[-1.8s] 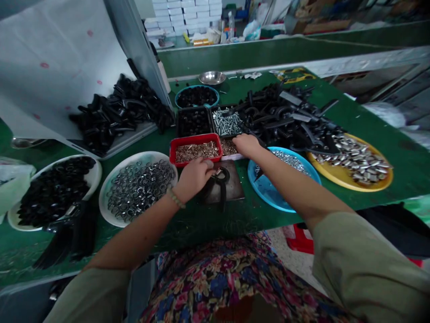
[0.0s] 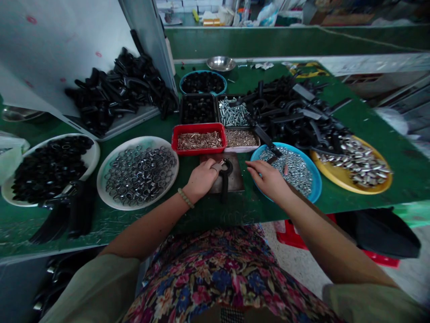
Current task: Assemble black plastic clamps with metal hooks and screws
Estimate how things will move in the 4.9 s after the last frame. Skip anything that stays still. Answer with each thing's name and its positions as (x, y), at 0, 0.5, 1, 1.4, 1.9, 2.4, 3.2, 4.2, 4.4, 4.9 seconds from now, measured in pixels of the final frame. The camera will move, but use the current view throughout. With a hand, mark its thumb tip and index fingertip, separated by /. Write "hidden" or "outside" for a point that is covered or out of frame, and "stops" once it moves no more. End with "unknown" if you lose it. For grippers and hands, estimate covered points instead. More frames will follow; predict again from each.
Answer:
black plastic clamp with metal spring: (224, 174) (223, 174) (207, 161) (198, 161) (198, 164) (207, 172) (219, 176) (222, 175) (215, 170) (210, 162)
left hand: (218, 172)/(218, 170) (217, 179)/(219, 173) (210, 167)/(208, 162) (201, 165)/(201, 161) (200, 170)/(200, 165) (203, 180)/(204, 168) (212, 187)/(220, 176) (214, 184)/(220, 172) (214, 173)/(217, 165) (213, 169)/(210, 162)
right hand: (249, 169)/(242, 164) (249, 169)/(244, 166) (243, 166)/(237, 165) (220, 171)/(222, 169) (223, 160)/(221, 159) (233, 160)/(229, 160) (232, 156)/(231, 158) (240, 147)/(239, 144) (236, 160)/(236, 161) (222, 163)/(222, 167)

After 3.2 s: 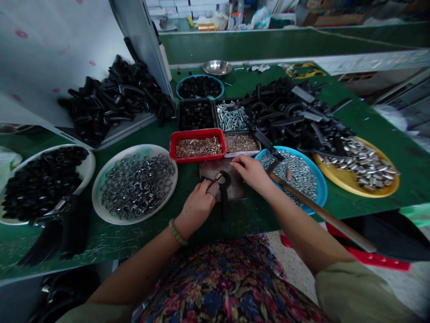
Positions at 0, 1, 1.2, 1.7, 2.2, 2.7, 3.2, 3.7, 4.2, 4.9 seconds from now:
black plastic clamp with metal spring: (220, 184) (223, 183) (215, 179) (210, 171) (220, 181) (223, 184) stops
left hand: (213, 196)/(221, 184) (215, 193)/(221, 180) (215, 182)/(217, 173) (213, 178)/(210, 170) (214, 186)/(217, 174) (216, 193)/(222, 181) stops
right hand: (233, 163)/(232, 164) (241, 153)/(239, 150) (237, 168)/(237, 169) (222, 171)/(223, 175) (221, 177)/(224, 183) (248, 171)/(246, 175) (236, 144)/(235, 142) (238, 142)/(235, 139) (239, 140)/(234, 140) (227, 167)/(226, 169)

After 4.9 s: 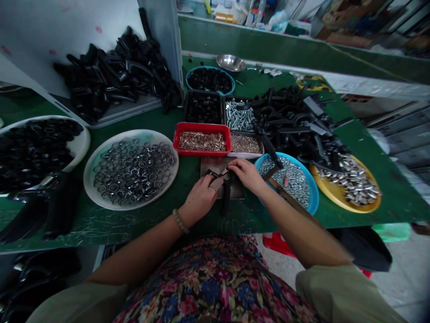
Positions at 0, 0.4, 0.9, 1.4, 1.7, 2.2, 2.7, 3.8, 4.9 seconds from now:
black plastic clamp with metal spring: (224, 181) (223, 182) (223, 180) (224, 179) (224, 181) (221, 183) (221, 183) (210, 181) (211, 182)
wooden-handled hammer: (296, 203) (296, 203) (296, 203) (296, 203) (283, 190) (257, 195) (263, 190) (311, 225) (311, 225)
left hand: (216, 190)/(223, 179) (216, 190)/(223, 180) (217, 190)/(223, 179) (217, 190)/(223, 178) (217, 190)/(222, 179) (210, 199)/(215, 188) (208, 200)/(216, 190) (206, 185)/(212, 184) (215, 191)/(210, 200)
right hand: (230, 166)/(228, 167) (228, 171)/(225, 171) (239, 174)/(234, 171) (245, 177)/(240, 174) (276, 192)/(279, 183) (249, 197)/(244, 184) (245, 185)/(242, 171) (256, 193)/(252, 192) (278, 187)/(270, 186)

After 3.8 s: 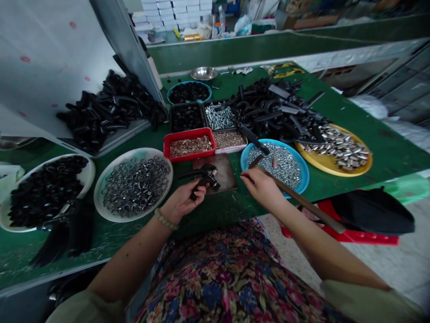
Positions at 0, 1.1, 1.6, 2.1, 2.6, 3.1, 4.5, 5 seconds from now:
black plastic clamp with metal spring: (201, 178) (197, 177) (201, 180) (208, 178) (188, 181) (172, 174) (183, 172) (193, 176)
left hand: (199, 182)/(203, 180) (201, 183)/(199, 192) (198, 192)/(200, 175) (201, 188)/(205, 172) (191, 184)/(194, 176) (174, 182)/(178, 175) (188, 177)/(190, 175) (195, 185)/(192, 170)
right hand: (242, 179)/(240, 179) (249, 166)/(246, 167) (285, 253)/(289, 243) unknown

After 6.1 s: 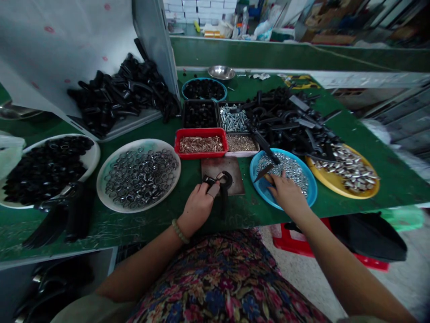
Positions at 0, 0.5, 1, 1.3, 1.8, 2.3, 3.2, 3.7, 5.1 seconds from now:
black plastic clamp with metal spring: (220, 186) (219, 190) (220, 185) (219, 182) (218, 179) (216, 175) (196, 170) (196, 170) (209, 181)
wooden-handled hammer: (277, 184) (253, 187) (274, 183) (299, 206) stops
left hand: (211, 195)/(219, 182) (212, 195)/(213, 179) (214, 192)/(217, 181) (214, 190)/(216, 180) (210, 189)/(216, 175) (210, 183)/(213, 171) (200, 176)/(199, 172) (202, 176)/(201, 174) (202, 192)/(209, 177)
right hand: (270, 185)/(270, 178) (241, 190)/(236, 185) (269, 183)/(271, 172) (260, 178)/(258, 173) (227, 163)/(224, 168) (232, 184)/(230, 187) (210, 168)/(208, 168) (210, 168)/(210, 169) (226, 193)/(222, 193)

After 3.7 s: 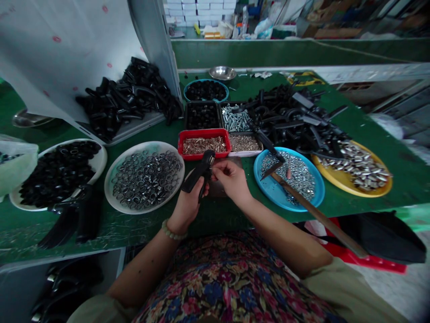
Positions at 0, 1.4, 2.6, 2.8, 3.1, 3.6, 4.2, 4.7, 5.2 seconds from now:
black plastic clamp with metal spring: (200, 171) (213, 182) (225, 182) stops
wooden-handled hammer: (307, 205) (307, 205) (307, 205) (307, 205) (307, 205) (307, 205) (307, 205) (285, 187) (251, 186)
left hand: (206, 177)/(205, 175) (206, 193)/(213, 178) (219, 193)/(221, 187) stops
right hand: (214, 168)/(214, 170) (230, 193)/(227, 193) (228, 168)/(227, 167) (230, 177)/(228, 179) (228, 179)/(226, 181) (228, 183)/(226, 182) (227, 186)/(222, 183) (280, 184)/(281, 174) (246, 184)/(240, 176)

